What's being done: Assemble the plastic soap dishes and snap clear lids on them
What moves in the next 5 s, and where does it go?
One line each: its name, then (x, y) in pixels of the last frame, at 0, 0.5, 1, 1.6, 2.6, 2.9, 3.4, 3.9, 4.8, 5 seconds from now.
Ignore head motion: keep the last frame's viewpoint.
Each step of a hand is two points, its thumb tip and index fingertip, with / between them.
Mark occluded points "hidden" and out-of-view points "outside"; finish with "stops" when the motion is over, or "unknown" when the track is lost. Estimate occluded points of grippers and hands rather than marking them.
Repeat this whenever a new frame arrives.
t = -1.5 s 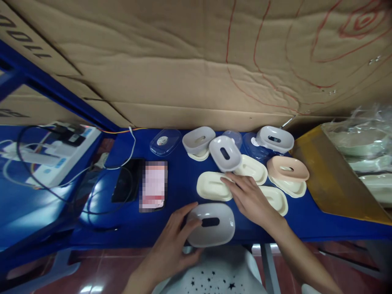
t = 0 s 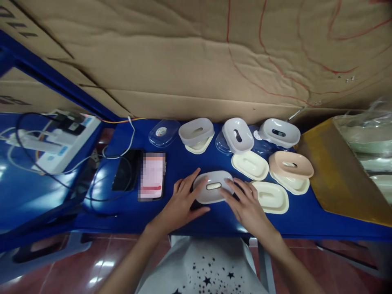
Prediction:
grey slotted soap dish: (213, 186) (209, 183) (209, 183) (209, 183) (209, 183) (209, 183) (209, 183) (206, 180) (165, 144) (147, 131)
clear lid with sticker: (164, 133) (164, 133) (166, 133) (208, 165) (208, 182) (209, 183) (210, 182) (206, 178) (162, 142) (146, 128)
left hand: (206, 204)/(208, 179) (199, 150)/(198, 130) (168, 143)/(161, 128) (193, 185)/(189, 166) (202, 202)/(203, 182) (202, 201)/(204, 185) (207, 199)/(205, 182) (199, 192)/(201, 173) (173, 164)/(166, 140) (153, 140)/(137, 119)
right hand: (231, 200)/(219, 190) (230, 207)/(221, 195) (248, 199)/(239, 193) (233, 191)/(239, 170) (236, 196)/(211, 191) (236, 197)/(212, 194) (225, 198)/(215, 188) (227, 198)/(215, 186) (240, 191)/(232, 179) (241, 174)/(234, 164)

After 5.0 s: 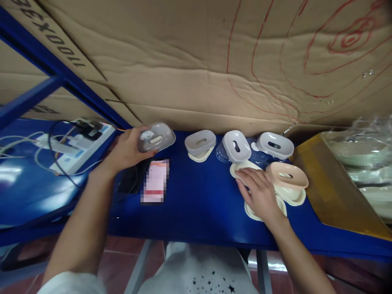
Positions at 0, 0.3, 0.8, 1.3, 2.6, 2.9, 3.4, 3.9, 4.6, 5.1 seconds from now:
grey slotted soap dish: (200, 142) (200, 142) (201, 143) (214, 182) (216, 182) (216, 182) (216, 182) (211, 188) (217, 188) (208, 196)
pale lavender slotted soap dish: (236, 146) (236, 146) (253, 148) (258, 154) (258, 153) (251, 155) (250, 152) (232, 161) stops
cream soap dish tray: (200, 156) (200, 156) (200, 156) (200, 156) (200, 156) (200, 156) (200, 158) (195, 159) (204, 198) hidden
clear lid with sticker: (223, 153) (223, 153) (223, 153) (223, 153) (225, 143) (206, 140) (193, 142) stops
left hand: (160, 147)/(149, 129) (163, 147)/(156, 130) (203, 157)/(205, 150) (213, 198)/(214, 195) (224, 150)/(222, 135) (208, 147)/(206, 136) (209, 178)/(213, 167) (197, 190)/(201, 181) (198, 209)/(199, 196) (200, 211)/(202, 188)
right hand: (238, 181)/(232, 171) (235, 164)/(234, 152) (254, 165)/(251, 153) (231, 191)/(221, 185) (263, 168)/(254, 158) (261, 171)/(248, 161) (264, 162)/(260, 157) (226, 199)/(215, 190) (227, 207)/(218, 200) (218, 213)/(207, 207)

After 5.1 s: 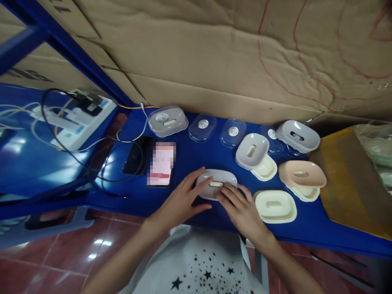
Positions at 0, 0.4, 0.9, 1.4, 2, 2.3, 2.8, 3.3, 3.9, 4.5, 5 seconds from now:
grey slotted soap dish: (216, 184) (215, 184) (215, 184) (218, 186) (203, 147) (196, 140) stops
pale lavender slotted soap dish: (252, 150) (252, 150) (252, 150) (252, 150) (255, 158) (236, 189) (227, 184) (221, 174) (227, 171) (227, 181) (223, 180)
cream soap dish tray: (263, 167) (263, 167) (263, 167) (263, 167) (263, 167) (263, 167) (240, 169) (251, 168) (231, 188) hidden hidden
clear lid with sticker: (202, 127) (205, 125) (216, 177) (218, 185) (203, 144) (196, 138) stops
left hand: (207, 198)/(212, 176) (210, 135)/(203, 118) (205, 193)/(220, 174) (213, 203)/(221, 175) (206, 162)/(202, 141) (214, 192)/(231, 184) (215, 194)/(218, 178) (211, 186)/(215, 178) (213, 185)/(217, 177) (214, 193)/(221, 175) (215, 193)/(215, 179)
right hand: (226, 201)/(214, 195) (223, 209)/(216, 197) (231, 205)/(237, 185) (226, 203)/(221, 187) (239, 185)/(240, 168) (234, 205)/(234, 198) (250, 190)/(243, 181) (258, 191)/(251, 181) (247, 192)/(242, 184) (232, 201)/(227, 187) (235, 168)/(229, 154)

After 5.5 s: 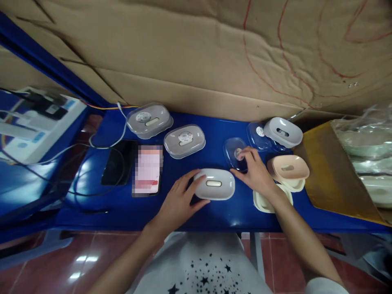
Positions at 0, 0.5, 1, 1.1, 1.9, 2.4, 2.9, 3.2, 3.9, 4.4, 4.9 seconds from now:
pale lavender slotted soap dish: (214, 184) (214, 181) (217, 183) (217, 183) (216, 182) (227, 144) stops
peach slotted soap dish: (288, 167) (288, 167) (288, 167) (288, 167) (288, 167) (288, 167) (291, 169) (261, 176) (221, 189) stops
cream soap dish tray: (273, 198) (273, 198) (273, 198) (273, 198) (273, 198) (273, 198) (237, 191) (218, 191) hidden hidden hidden
clear lid with sticker: (237, 154) (215, 179) (217, 181) (217, 181) (217, 180) (228, 142) stops
left hand: (205, 198)/(205, 176) (207, 195)/(210, 169) (209, 198)/(211, 168) (209, 198)/(211, 168) (209, 196)/(210, 168) (219, 200)/(226, 185) (221, 208)/(225, 199) (204, 201)/(206, 196) (210, 204)/(213, 186) (210, 201)/(217, 189) (212, 206)/(216, 187)
right hand: (234, 170)/(238, 161) (229, 198)/(215, 193) (222, 197)/(212, 183) (222, 199)/(212, 185) (221, 200)/(210, 187) (266, 186)/(264, 175) (282, 185)/(278, 171) (250, 191)/(247, 180) (261, 191)/(268, 174) (236, 204)/(231, 191) (250, 174)/(249, 158)

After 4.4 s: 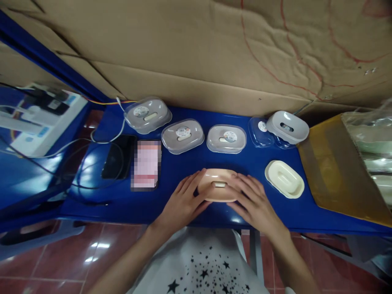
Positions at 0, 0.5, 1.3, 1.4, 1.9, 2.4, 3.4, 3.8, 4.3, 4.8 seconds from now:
peach slotted soap dish: (219, 185) (218, 185) (216, 186) (215, 186) (215, 187) (217, 185) (217, 184) (211, 158) stops
pale lavender slotted soap dish: (287, 127) (287, 127) (287, 127) (287, 127) (287, 127) (287, 127) (287, 127) (273, 137) (241, 188) (219, 193)
clear lid with sticker: (261, 131) (261, 131) (240, 181) (224, 191) (215, 186) (217, 184) (217, 182) (210, 157) stops
left hand: (207, 197)/(214, 185) (209, 201)/(213, 183) (204, 203)/(208, 182) (204, 204)/(208, 183) (204, 201)/(211, 184) (206, 198)/(212, 184) (207, 195)/(217, 184) (207, 178)/(216, 163) (221, 210)/(231, 202) (211, 211)/(214, 204)
right hand: (234, 200)/(228, 187) (249, 170)/(249, 153) (244, 199)/(244, 180) (235, 206)/(230, 192) (225, 201)/(216, 190) (224, 202)/(215, 186) (227, 200)/(222, 187) (260, 155)/(270, 138) (257, 209)/(245, 196) (270, 201)/(268, 184)

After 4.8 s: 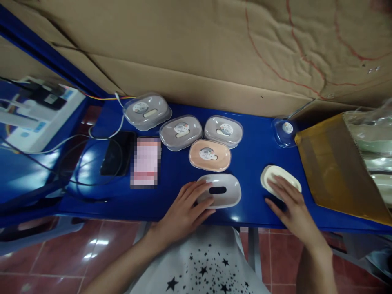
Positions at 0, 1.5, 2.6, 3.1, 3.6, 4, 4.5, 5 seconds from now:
peach slotted soap dish: (209, 156) (209, 156) (209, 156) (209, 156) (209, 156) (209, 156) (220, 171) (220, 171)
pale lavender slotted soap dish: (219, 190) (221, 194) (225, 195) (227, 199) (225, 196) (257, 167) (255, 155) (255, 159)
clear lid with sticker: (209, 154) (209, 154) (209, 154) (209, 154) (209, 154) (209, 154) (216, 155) (215, 149)
clear lid with sticker: (285, 131) (285, 131) (225, 192) (226, 196) (226, 195) (259, 165) (270, 148) (285, 146)
left hand: (210, 209)/(214, 202) (206, 208)/(210, 195) (206, 204)/(216, 190) (212, 208)/(220, 192) (212, 205)/(222, 190) (196, 183)/(200, 165) (212, 167)/(212, 154) (186, 141)/(185, 124)
right hand: (269, 198)/(267, 182) (273, 152)/(285, 134) (237, 214)/(232, 202) (234, 217)/(229, 203) (232, 213)/(227, 202) (259, 184)/(261, 167) (267, 159)/(273, 143) (232, 138)/(230, 122)

